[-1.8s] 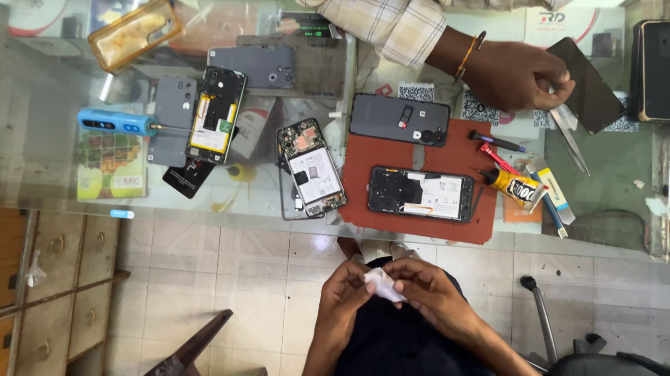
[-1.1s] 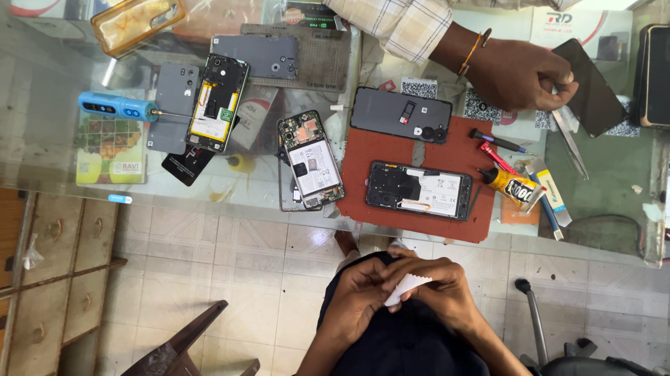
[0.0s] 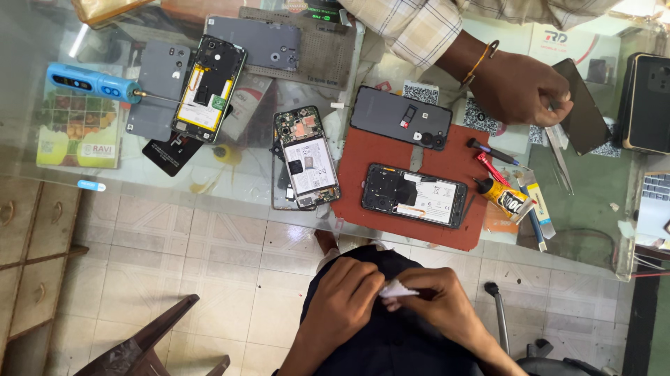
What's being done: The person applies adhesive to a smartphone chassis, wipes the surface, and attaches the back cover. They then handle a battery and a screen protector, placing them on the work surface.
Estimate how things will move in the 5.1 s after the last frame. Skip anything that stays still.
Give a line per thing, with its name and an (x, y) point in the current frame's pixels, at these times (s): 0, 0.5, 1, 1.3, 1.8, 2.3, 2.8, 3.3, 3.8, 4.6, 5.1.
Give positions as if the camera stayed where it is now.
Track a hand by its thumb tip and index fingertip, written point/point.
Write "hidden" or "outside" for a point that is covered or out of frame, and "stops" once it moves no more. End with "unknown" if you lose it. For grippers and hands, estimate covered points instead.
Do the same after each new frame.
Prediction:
small white cleaning cloth: (397, 290) (391, 205) (385, 205) (384, 199) (370, 199) (368, 198) (376, 196) (369, 199) (385, 202) (431, 135) (438, 137)
left hand: (377, 285)/(378, 276) (343, 255)/(338, 254) (339, 256)/(334, 255) (336, 256)/(331, 255) (332, 257)/(327, 255) (332, 255)/(327, 254) (332, 255)/(328, 253) (332, 255)/(329, 254) (330, 251)/(327, 250) (365, 195)/(363, 180) (374, 149)/(390, 125)
right hand: (395, 299)/(386, 291) (409, 214)/(398, 205) (408, 218)/(390, 206) (409, 207)/(390, 200) (399, 208)/(375, 200) (396, 208)/(375, 198) (405, 201)/(385, 194) (394, 206)/(373, 197) (411, 208)/(391, 200) (449, 148)/(433, 136) (434, 147)/(428, 138)

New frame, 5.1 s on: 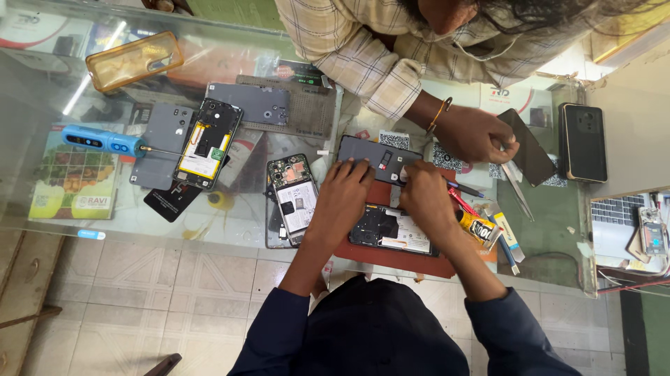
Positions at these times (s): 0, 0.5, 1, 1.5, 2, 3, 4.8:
small white cleaning cloth: (412, 176) (417, 178) (413, 177) (407, 173) (487, 186) (496, 184) (496, 184)
left hand: (357, 189)/(370, 168) (352, 191)/(369, 169) (352, 191)/(369, 169) (352, 191)/(370, 169) (362, 177)/(370, 160) (373, 188)/(378, 140) unknown
right hand: (410, 185)/(404, 178) (430, 186)/(417, 177) (427, 188)/(414, 179) (421, 185)/(408, 177) (488, 201)/(491, 188) (390, 158)/(386, 146) outside/(405, 367)

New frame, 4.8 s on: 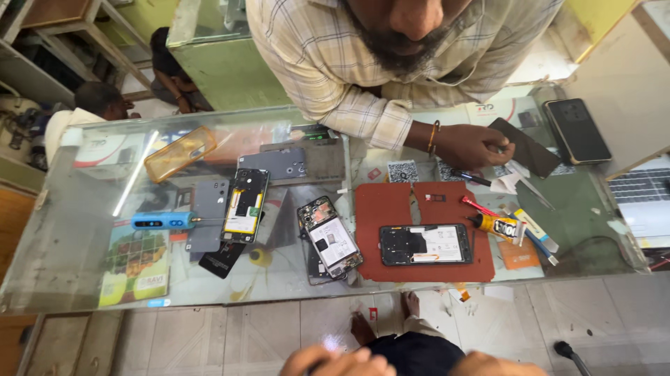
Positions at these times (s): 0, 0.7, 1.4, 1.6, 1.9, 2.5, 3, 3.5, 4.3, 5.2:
blue-gray phone back cover: hidden (440, 277) (420, 240) (420, 241) (420, 243) stops
right hand: outside/(465, 369) (447, 316)/(451, 251) (420, 268)/(406, 244) (421, 269)/(407, 244) (421, 272)/(406, 246) (420, 273)/(406, 249) (432, 259)/(422, 238) (437, 263)/(428, 238) (484, 256)/(478, 241) (496, 212)/(487, 200)

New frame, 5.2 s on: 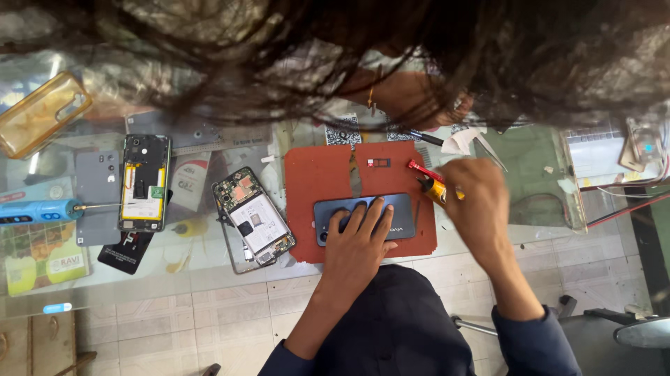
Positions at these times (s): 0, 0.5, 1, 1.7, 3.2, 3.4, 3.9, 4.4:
right hand: (444, 181)/(436, 167) (398, 193)/(400, 196) (389, 196)/(399, 192) (393, 167)/(395, 161) (417, 178)/(411, 178) (431, 176)/(425, 175) (488, 158)/(492, 169) (462, 162)/(470, 165)

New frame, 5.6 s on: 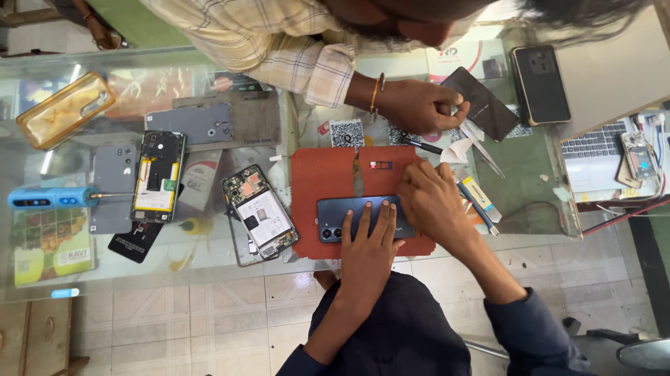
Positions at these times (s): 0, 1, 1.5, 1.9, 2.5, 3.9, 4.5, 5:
left hand: (402, 242)/(391, 205) (403, 242)/(387, 212) (402, 236)/(359, 208) (402, 236)/(357, 211) (401, 236)/(356, 207) (381, 238)/(330, 214) (379, 238)/(328, 216) (373, 244)/(356, 202)
right hand: (401, 195)/(405, 193) (336, 197)/(329, 194) (316, 197)/(319, 195) (313, 196)/(316, 190) (314, 198)/(311, 196) (398, 192)/(411, 203) (392, 246)/(385, 222) (406, 244)/(386, 219)

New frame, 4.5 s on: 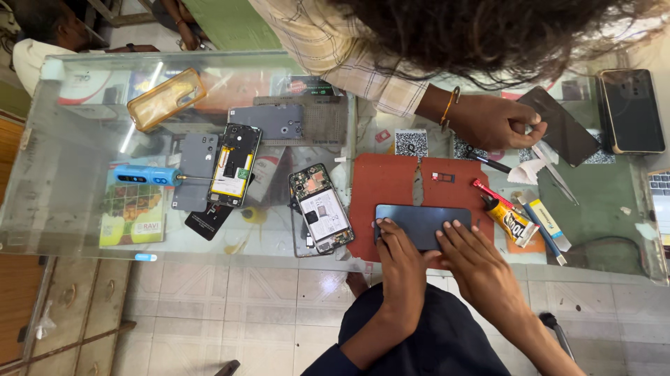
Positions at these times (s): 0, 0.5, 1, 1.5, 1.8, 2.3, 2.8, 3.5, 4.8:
blue-gray phone back cover: (423, 228) (423, 226) (425, 214) hidden hidden hidden hidden hidden hidden
black smartphone chassis: (423, 228) (423, 226) (425, 214) (363, 199) (369, 202) (384, 202) (386, 202) (388, 205) (405, 224)
small SIM card tray: (443, 176) (443, 176) (443, 176) (444, 177) (442, 176) (441, 178) (439, 193) (429, 236) hidden
left hand: (432, 250)/(384, 221) (425, 255)/(413, 210) (419, 222)/(427, 204) (364, 205)/(360, 179) (372, 207)/(367, 180) (382, 205)/(376, 178) (385, 205)/(387, 185) (386, 206)/(389, 192) (405, 230)/(408, 200)
right hand: (446, 260)/(443, 234) (460, 260)/(443, 232) (461, 242)/(453, 216) (463, 189)/(456, 178) (449, 181)/(447, 173) (446, 181)/(448, 174) (444, 203)/(441, 190) (439, 246)/(431, 231) (420, 259)/(422, 252)

